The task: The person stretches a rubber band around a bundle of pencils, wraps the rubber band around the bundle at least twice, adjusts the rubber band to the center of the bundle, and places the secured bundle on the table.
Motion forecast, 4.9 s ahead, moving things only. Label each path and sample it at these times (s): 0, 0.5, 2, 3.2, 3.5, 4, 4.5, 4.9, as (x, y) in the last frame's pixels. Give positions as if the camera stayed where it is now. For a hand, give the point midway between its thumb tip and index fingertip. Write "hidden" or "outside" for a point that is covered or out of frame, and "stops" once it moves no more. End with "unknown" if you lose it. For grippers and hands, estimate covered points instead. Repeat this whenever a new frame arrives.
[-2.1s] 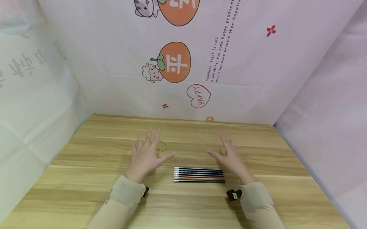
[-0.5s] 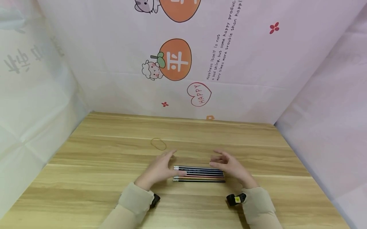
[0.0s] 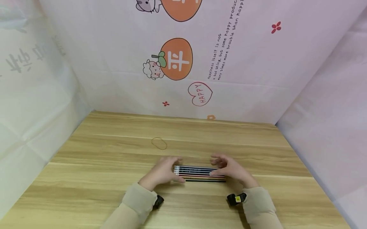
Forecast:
bundle of pencils: (200, 174) (200, 174) (199, 172) (199, 159) stops
left hand: (188, 170) (187, 174) (185, 176) (186, 160) (187, 161) (187, 161) (173, 149) (168, 147)
right hand: (214, 164) (213, 170) (216, 174) (215, 160) (214, 160) (214, 161) (216, 159) (216, 160)

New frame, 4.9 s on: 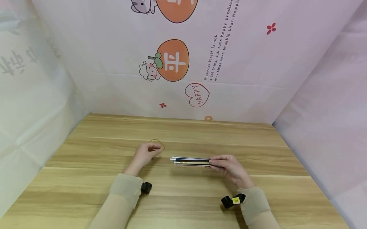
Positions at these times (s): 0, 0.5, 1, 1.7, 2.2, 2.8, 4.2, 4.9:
bundle of pencils: (198, 162) (198, 162) (199, 162) (200, 161) (201, 160) (203, 158) (202, 154) (204, 158)
yellow rubber band: (157, 145) (157, 146) (157, 148) (158, 147) (164, 147) (175, 153) (186, 158) (192, 158)
left hand: (165, 148) (165, 153) (165, 155) (167, 144) (169, 139) (183, 148) (193, 164) (191, 165)
right hand: (214, 160) (215, 161) (216, 161) (217, 160) (217, 159) (219, 157) (219, 154) (221, 156)

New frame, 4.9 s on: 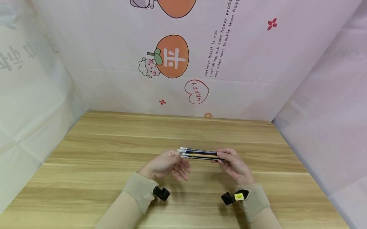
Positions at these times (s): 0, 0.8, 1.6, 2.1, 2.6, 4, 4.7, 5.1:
bundle of pencils: (204, 155) (203, 164) (200, 153) (199, 153) (198, 150) (207, 154) (209, 166) (206, 172)
yellow rubber band: (192, 155) (189, 167) (187, 153) (186, 151) (185, 148) (192, 158) (197, 168) (194, 177)
left hand: (191, 162) (192, 164) (191, 153) (192, 151) (193, 150) (192, 156) (197, 162) (198, 169)
right hand: (221, 153) (221, 162) (214, 154) (214, 152) (214, 150) (225, 153) (227, 163) (224, 167)

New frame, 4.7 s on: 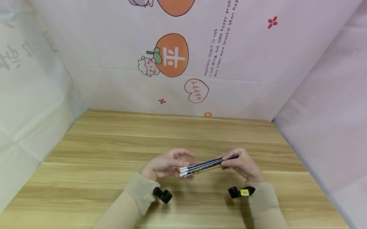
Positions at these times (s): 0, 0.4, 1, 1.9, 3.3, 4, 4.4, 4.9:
bundle of pencils: (209, 165) (206, 171) (204, 158) (202, 149) (196, 155) (194, 149) (194, 153) (194, 155)
yellow rubber band: (197, 168) (194, 176) (188, 160) (185, 148) (186, 153) (183, 148) (184, 152) (184, 155)
left hand: (197, 162) (197, 169) (192, 154) (185, 147) (194, 154) (187, 150) (190, 154) (194, 158)
right hand: (227, 162) (223, 167) (219, 159) (217, 151) (216, 151) (216, 148) (208, 152) (206, 154)

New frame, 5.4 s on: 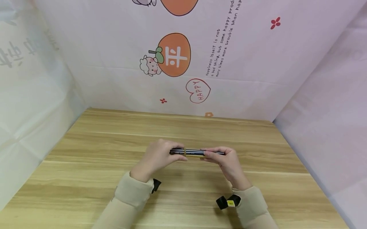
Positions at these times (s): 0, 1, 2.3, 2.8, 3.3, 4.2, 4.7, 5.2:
yellow rubber band: (185, 153) (188, 154) (189, 157) (189, 157) (191, 155) (193, 155) (191, 156) (190, 158)
left hand: (191, 155) (191, 159) (197, 162) (200, 161) (191, 158) (186, 142) (195, 158) (198, 162)

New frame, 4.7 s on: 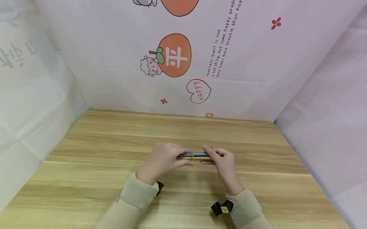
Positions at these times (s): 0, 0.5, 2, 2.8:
bundle of pencils: (195, 156) (194, 158) (193, 153) (185, 141)
yellow rubber band: (192, 156) (191, 158) (194, 153) (187, 141)
left hand: (196, 159) (199, 162) (186, 154) (168, 137)
right hand: (207, 151) (204, 152) (211, 148) (211, 140)

